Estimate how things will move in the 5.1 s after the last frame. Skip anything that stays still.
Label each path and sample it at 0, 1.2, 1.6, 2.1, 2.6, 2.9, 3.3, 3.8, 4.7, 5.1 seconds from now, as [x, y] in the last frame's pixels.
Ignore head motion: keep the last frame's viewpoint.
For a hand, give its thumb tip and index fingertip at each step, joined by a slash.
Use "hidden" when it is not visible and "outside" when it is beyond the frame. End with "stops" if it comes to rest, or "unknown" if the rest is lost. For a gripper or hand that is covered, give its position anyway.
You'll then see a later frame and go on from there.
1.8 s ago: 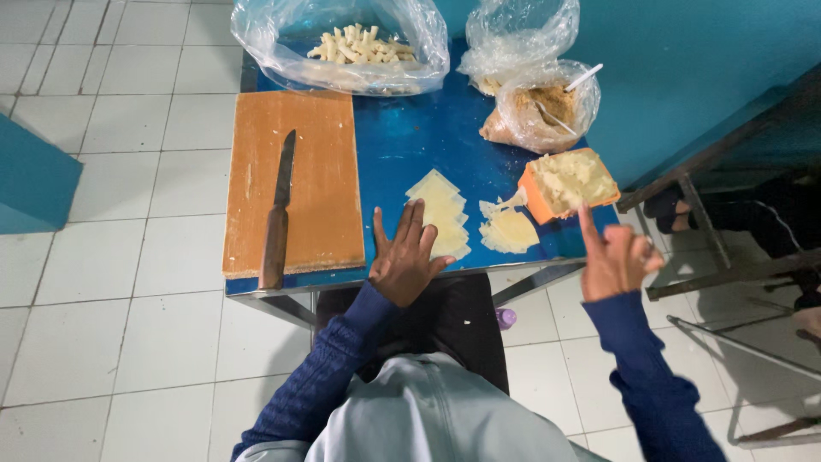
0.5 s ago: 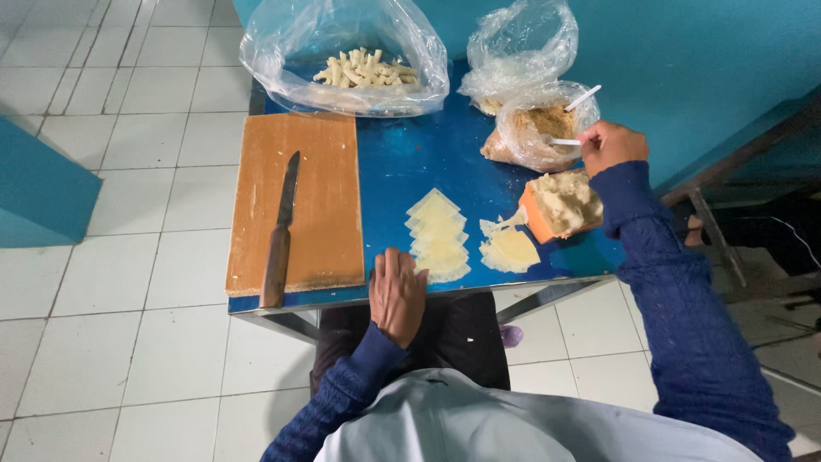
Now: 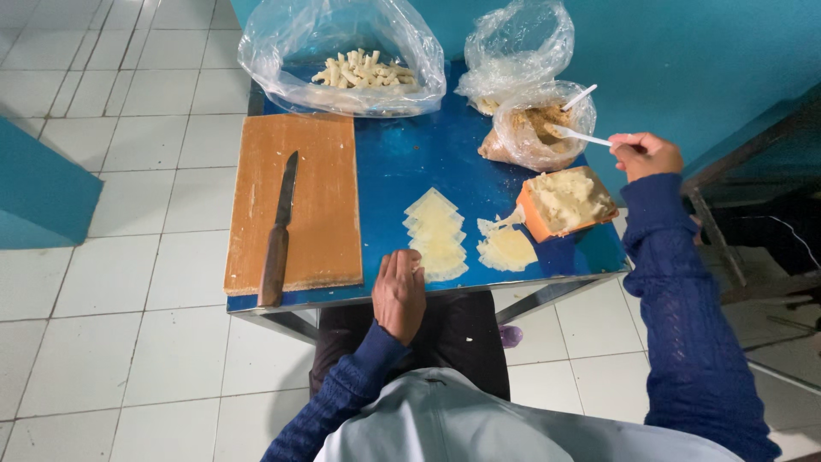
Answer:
white plastic spoon: [580, 136] [471, 263] [587, 132] [555, 142] stops
pale yellow pastry wrapper: [444, 264] [444, 264] [444, 264] [444, 264] [444, 267] [442, 269] [441, 261] [443, 261] [437, 250] [444, 236]
left hand: [418, 269]/[415, 259] [428, 267]/[420, 240] [431, 282]/[431, 253] [432, 274]/[432, 258] [438, 286]/[435, 263] [440, 288]/[437, 263] [434, 261]/[432, 260] [440, 266]/[436, 261] [426, 273]/[431, 253] [434, 280]/[436, 257]
right hand: [615, 141]/[613, 136] [512, 266]/[505, 259] [627, 159]/[619, 150] [473, 274]/[476, 261] [466, 267]/[463, 258] [461, 268]/[460, 261] [451, 253]/[454, 247] [449, 264]/[449, 257] [464, 251]/[439, 231] [444, 242]/[434, 200]

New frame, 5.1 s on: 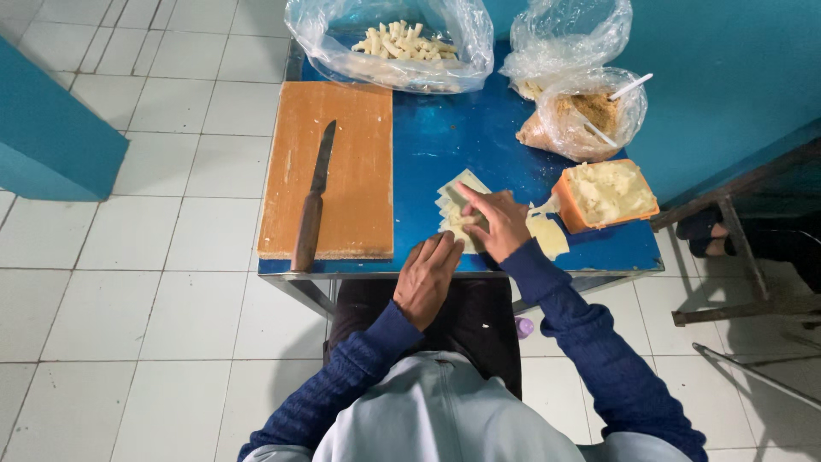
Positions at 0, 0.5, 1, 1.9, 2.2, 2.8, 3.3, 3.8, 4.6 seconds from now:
white plastic spoon: [598, 132] [595, 131] [592, 131] [594, 113] [602, 123] [604, 132] [585, 154] [488, 233] [618, 114]
pale yellow pastry wrapper: [470, 221] [441, 35] hidden hidden hidden hidden hidden hidden hidden
left hand: [456, 264]/[460, 241] [456, 262]/[461, 240] [453, 250]/[440, 240] [448, 246]/[450, 238] [447, 246]/[447, 236] [446, 244]/[446, 230] [447, 243]/[442, 223] [449, 240]/[443, 219] [456, 256]/[456, 227]
right hand: [468, 228]/[462, 183] [514, 23]/outside [607, 138]/[612, 140] [610, 113]/[614, 117] [616, 116]/[620, 123] [624, 129]/[623, 135] [616, 165]/[609, 159] [520, 230]/[517, 228] [642, 124]/[643, 117]

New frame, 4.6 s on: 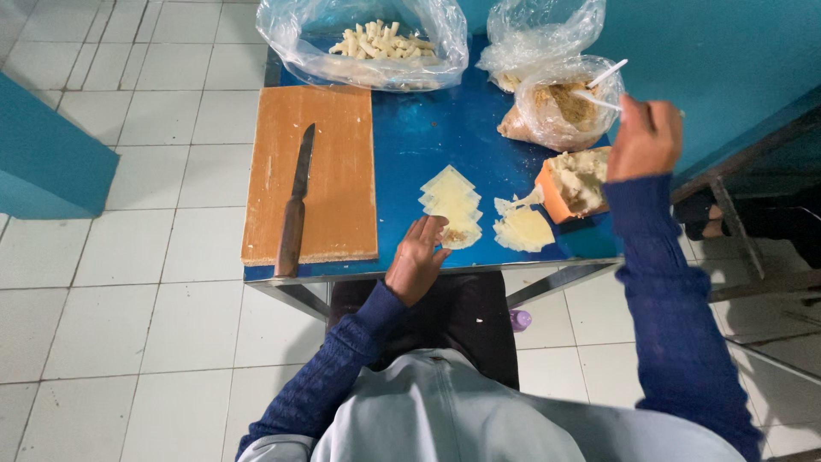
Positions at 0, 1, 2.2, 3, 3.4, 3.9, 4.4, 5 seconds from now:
white plastic spoon: [598, 101] [574, 110] stops
pale yellow pastry wrapper: [459, 235] [457, 237] [454, 231] [453, 225] [449, 228] [449, 226] stops
left hand: [447, 252]/[445, 223] [461, 260]/[453, 221] [447, 231]/[447, 229] [444, 223]/[444, 222] [444, 221]/[444, 223] [443, 220]/[445, 212] [441, 230]/[442, 211] [433, 255]/[448, 228]
right hand: [624, 111]/[625, 103] [474, 241]/[469, 231] [463, 234]/[464, 226] [459, 229]/[463, 220] [456, 229]/[460, 222] [456, 226]/[460, 221] [467, 231]/[461, 218] [473, 221]/[453, 198]

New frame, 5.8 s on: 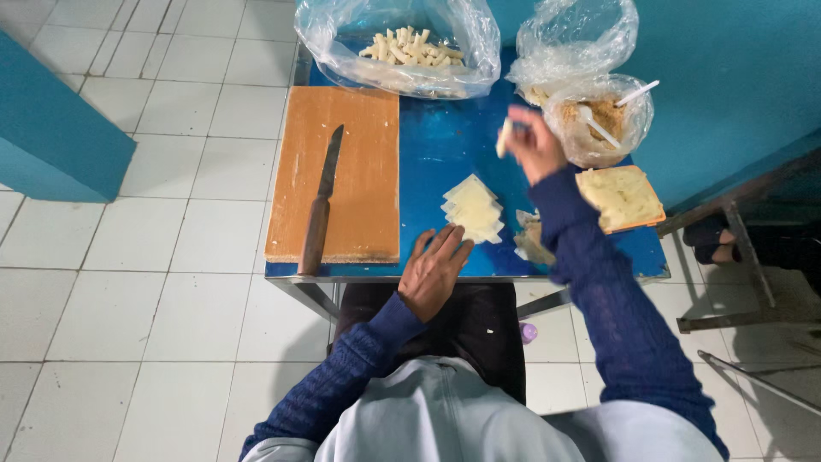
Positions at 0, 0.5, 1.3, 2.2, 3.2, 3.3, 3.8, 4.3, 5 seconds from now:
pale yellow pastry wrapper: [504, 137] [434, 149] stops
pale yellow pastry wrapper: hidden hidden hidden [528, 260] [579, 246] [553, 243] [458, 247] [474, 250] [474, 250]
left hand: [463, 263]/[470, 241] [465, 262]/[471, 246] [533, 250]/[524, 244] [509, 254]/[512, 254] [526, 232]/[548, 220] [483, 214]/[492, 204] [450, 246]/[449, 239] [451, 245]/[444, 232] [450, 239]/[445, 233]
right hand: [503, 134]/[507, 106] [551, 209]/[549, 207] [544, 252]/[546, 250] [541, 263]/[542, 261] [586, 252]/[594, 250] [562, 249]/[569, 246] [469, 253]/[462, 242] [515, 234]/[514, 226] [608, 132]/[617, 128]

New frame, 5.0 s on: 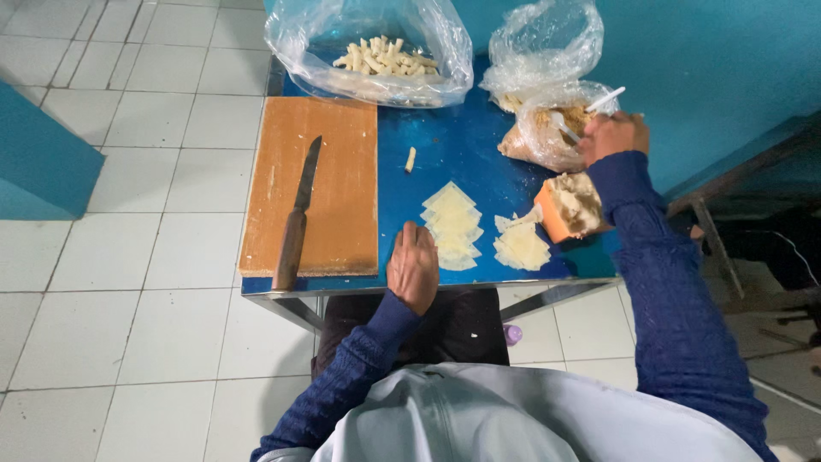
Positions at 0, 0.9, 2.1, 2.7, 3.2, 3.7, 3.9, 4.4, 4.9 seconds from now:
white plastic spoon: [568, 131] [576, 138] [590, 137] [490, 236] [479, 252] [605, 124] [575, 143] stops
left hand: [432, 246]/[427, 240] [430, 251]/[430, 240] [427, 254]/[425, 236] [427, 250]/[423, 230] [435, 243]/[426, 224] [438, 251]/[433, 233] [440, 260]/[441, 238] [443, 272]/[446, 247] [448, 277]/[446, 248]
right hand: [581, 135]/[589, 132] [588, 138]/[591, 137] [614, 149]/[616, 153] [517, 249]/[519, 248] [508, 260]/[503, 263] [625, 149]/[621, 151] [555, 187]/[550, 180] [476, 251]/[479, 244] [468, 262]/[464, 249]

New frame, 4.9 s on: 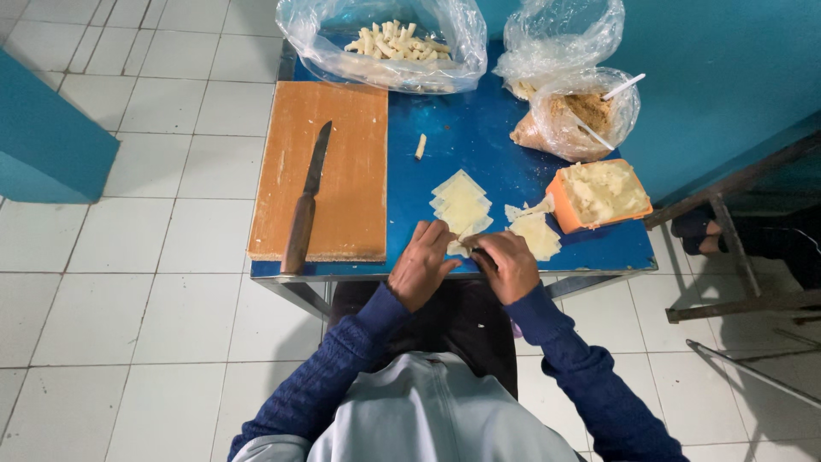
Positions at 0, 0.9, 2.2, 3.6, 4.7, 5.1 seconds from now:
pale yellow pastry wrapper: [460, 246] [458, 243] [460, 250] [465, 139] hidden hidden
left hand: [457, 267]/[455, 238] [456, 249]/[455, 238] [452, 259]/[456, 245] [441, 223]/[447, 218] [440, 223]/[431, 214] [442, 224]/[434, 219]
right hand: [477, 253]/[474, 240] [471, 248]/[466, 239] [469, 249]/[470, 242] [481, 130]/[477, 130] [591, 144]/[600, 141] [603, 136]/[606, 137]

